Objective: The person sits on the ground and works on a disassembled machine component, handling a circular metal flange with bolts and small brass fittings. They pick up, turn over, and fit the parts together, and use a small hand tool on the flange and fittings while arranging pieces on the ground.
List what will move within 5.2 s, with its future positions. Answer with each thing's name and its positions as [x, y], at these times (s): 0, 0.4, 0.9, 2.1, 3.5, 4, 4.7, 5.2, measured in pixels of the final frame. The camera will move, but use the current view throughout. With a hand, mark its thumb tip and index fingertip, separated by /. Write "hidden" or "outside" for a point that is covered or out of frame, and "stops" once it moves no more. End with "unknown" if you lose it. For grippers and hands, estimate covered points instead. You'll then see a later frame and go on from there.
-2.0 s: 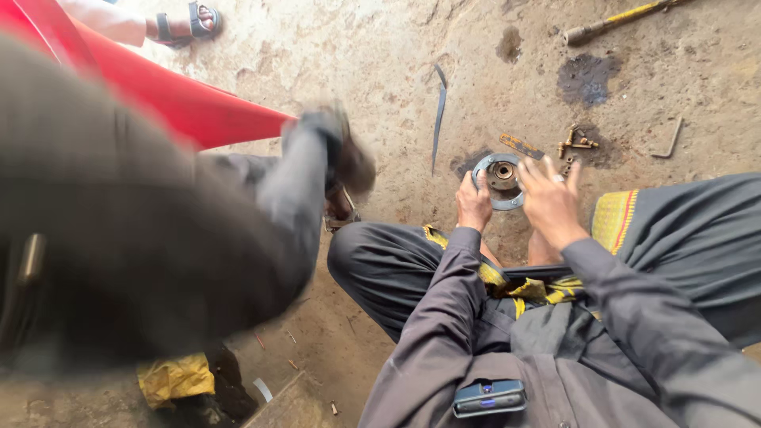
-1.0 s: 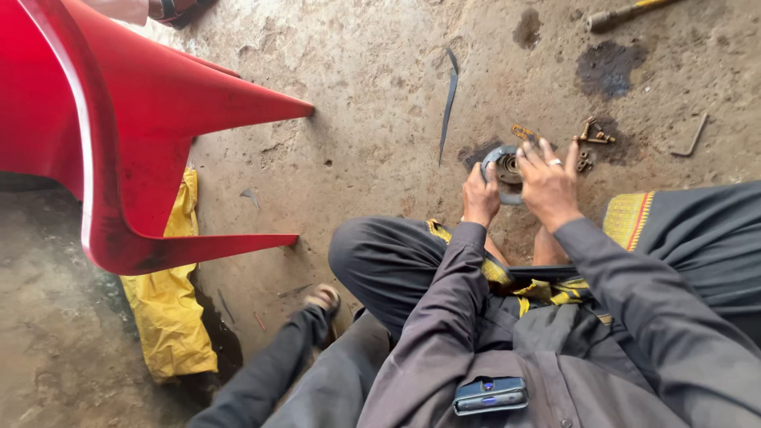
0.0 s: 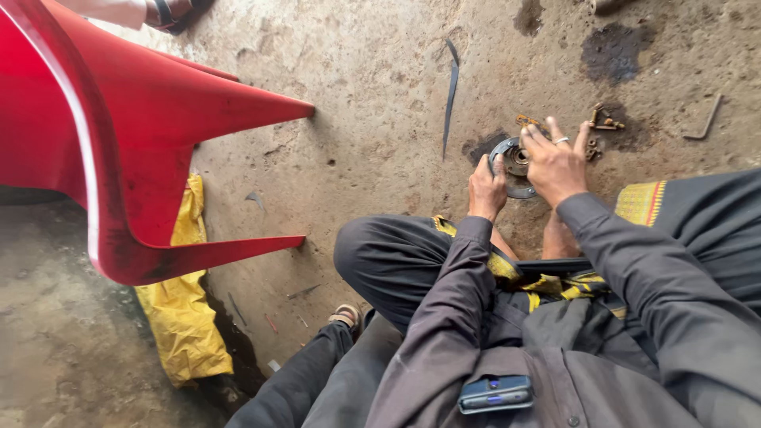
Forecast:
metal flange ring with studs: [517, 168] [519, 168] [513, 162] [511, 149] [519, 148] stops
left hand: [501, 152]/[497, 159] [503, 147]/[496, 155] [498, 142]/[471, 142] [486, 146]/[478, 136] [500, 132]/[492, 113] stops
right hand: [542, 158]/[532, 139] [540, 159]/[535, 140] [539, 148]/[543, 133] [541, 152]/[538, 155] [554, 167]/[540, 144] [555, 157]/[545, 133] [552, 172]/[538, 147] [554, 171]/[545, 145]

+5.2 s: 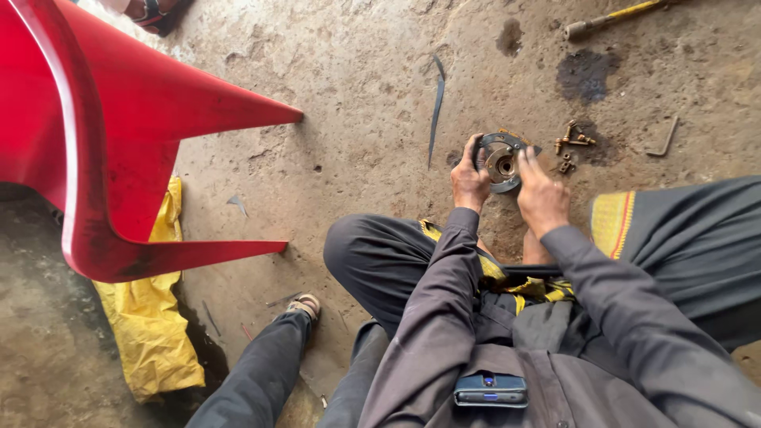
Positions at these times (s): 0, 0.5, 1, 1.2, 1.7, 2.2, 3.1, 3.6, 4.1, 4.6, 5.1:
left hand: [483, 146]/[477, 128] [483, 148]/[478, 131] [483, 150]/[478, 132] [483, 149]/[478, 132] [483, 148]/[477, 131] [481, 148]/[477, 131] [488, 148]/[484, 132] [487, 144]/[486, 127] [489, 145]/[489, 130] [488, 143]/[488, 127] [486, 145]/[482, 111]
right hand: [531, 184]/[523, 159] [529, 165]/[516, 137] [526, 164]/[510, 137] [522, 161]/[507, 138] [521, 162]/[503, 137] [518, 163]/[499, 141] [528, 156]/[511, 130] [530, 162]/[513, 139] [532, 161]/[513, 136] [524, 162]/[508, 136] [560, 130]/[557, 132]

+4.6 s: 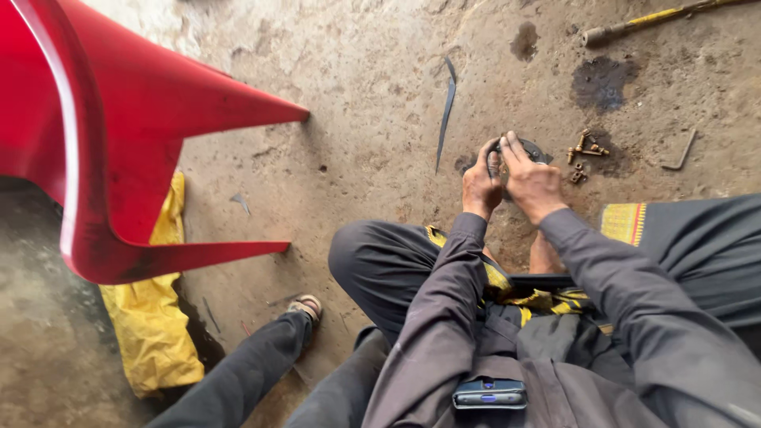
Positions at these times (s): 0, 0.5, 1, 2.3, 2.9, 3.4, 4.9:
metal flange ring with studs: [512, 166] [506, 160] [521, 192] [517, 176] [504, 172] [517, 175] [516, 181]
small grey piece of sandpaper: hidden hidden hidden [550, 155] [540, 177] [530, 196] hidden
left hand: [498, 149]/[499, 133] [496, 152]/[493, 117] [509, 146]/[512, 141] [532, 203]/[491, 164] [494, 168]/[472, 162] [501, 167]/[496, 159] [490, 168]/[490, 160]
right hand: [534, 169]/[518, 143] [573, 139]/[569, 141] [557, 159]/[544, 157] [558, 164]/[542, 159] [541, 194]/[543, 175] [536, 212]/[535, 184] [552, 214]/[548, 185]

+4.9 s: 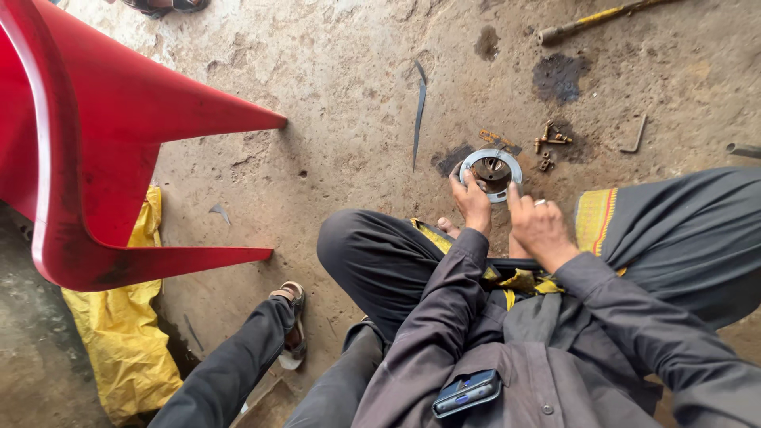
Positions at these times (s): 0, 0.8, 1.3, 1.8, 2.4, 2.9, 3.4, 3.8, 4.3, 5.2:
metal flange ring with studs: [490, 175] [488, 177] [494, 175] [494, 176] [485, 165] [485, 167] [485, 168] [485, 170] [489, 174] [374, 136]
small grey piece of sandpaper: hidden hidden hidden hidden [536, 183] [516, 171] hidden hidden hidden [581, 167]
left hand: [464, 163]/[464, 156] [460, 165]/[460, 159] [473, 165]/[468, 157] [473, 166]/[468, 158] [461, 155]/[457, 148] [461, 158]/[457, 149] [460, 159]/[456, 151] [461, 161]/[457, 152] [472, 164]/[466, 153] [357, 153]/[352, 137]
right hand: [526, 205]/[520, 177] [523, 199]/[516, 172] [516, 209]/[518, 180] [509, 218]/[518, 188] [535, 187]/[534, 175] [520, 183]/[526, 159] [521, 187]/[523, 154] [512, 204]/[510, 177] [512, 210]/[519, 185] [581, 175]/[575, 163]

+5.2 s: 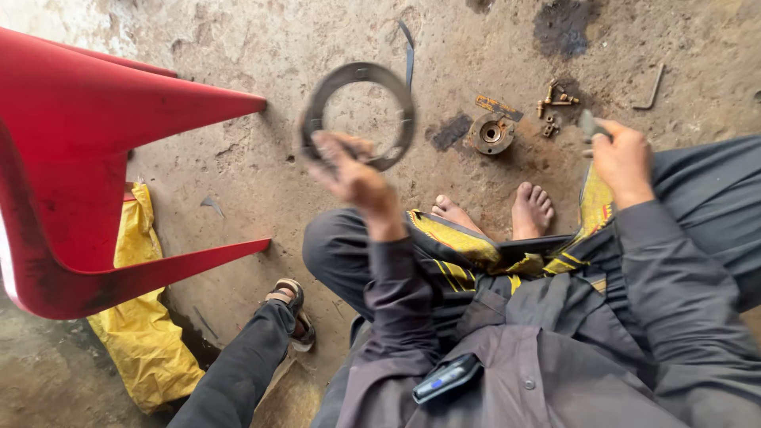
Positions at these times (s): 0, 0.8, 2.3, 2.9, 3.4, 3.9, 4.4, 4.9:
metal flange ring with studs: [358, 119] [454, 137] [470, 132] [495, 146] [498, 159] [474, 144] [483, 145] [482, 146]
small grey piece of sandpaper: [590, 126] hidden [564, 106] [538, 110] [558, 133] [536, 177] [534, 165] [535, 152]
left hand: [340, 140]/[333, 122] [427, 132]/[423, 121] [444, 116]/[456, 136] [469, 133]/[491, 103] [527, 194]/[477, 109] [462, 156]/[477, 107] [468, 155]/[494, 118] [460, 153]/[500, 118]
right hand: [589, 135]/[583, 121] [499, 179]/[493, 143] [575, 110]/[571, 87] [523, 142]/[519, 126] [542, 158]/[545, 148] [533, 173]/[537, 179] [517, 182]/[537, 175] [526, 191]/[532, 175]

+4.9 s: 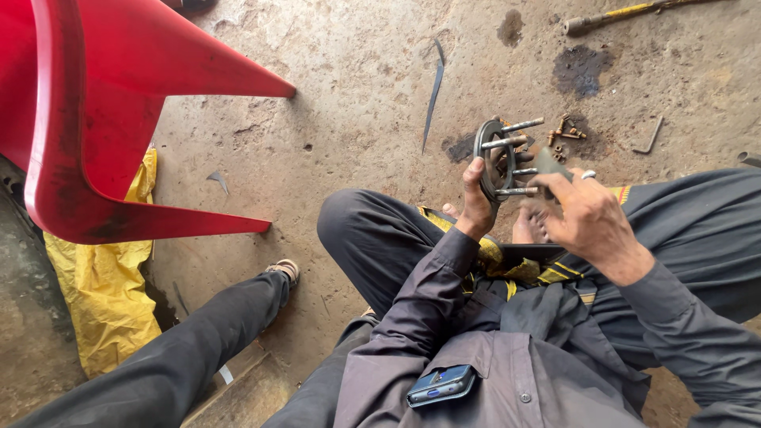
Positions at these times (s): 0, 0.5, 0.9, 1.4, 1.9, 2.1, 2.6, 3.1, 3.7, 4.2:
metal flange ring with studs: [496, 160] [492, 161] [505, 164] [507, 167] [508, 167] [509, 168] [511, 169] [518, 174] [528, 181] [559, 156]
small grey piece of sandpaper: [548, 166] [544, 177] [565, 164] [550, 188] [545, 196] [546, 196] [608, 145] [583, 138] [578, 150] [586, 146]
left hand: [477, 161]/[515, 140] [468, 158]/[506, 132] [465, 140]/[528, 131] [469, 143]/[527, 140] [472, 146]/[531, 140] [474, 145]/[530, 142] [476, 145]/[536, 141] [487, 145]/[546, 147] [509, 168]/[547, 144] [516, 168]/[511, 122]
right hand: [535, 202]/[543, 188] [541, 196]/[542, 183] [565, 199]/[563, 178] [567, 197]/[558, 179] [548, 200]/[566, 189] [550, 199]/[567, 192] [579, 170]/[609, 164] [578, 156]/[589, 151] [568, 151]/[584, 164] [606, 134]/[600, 158]

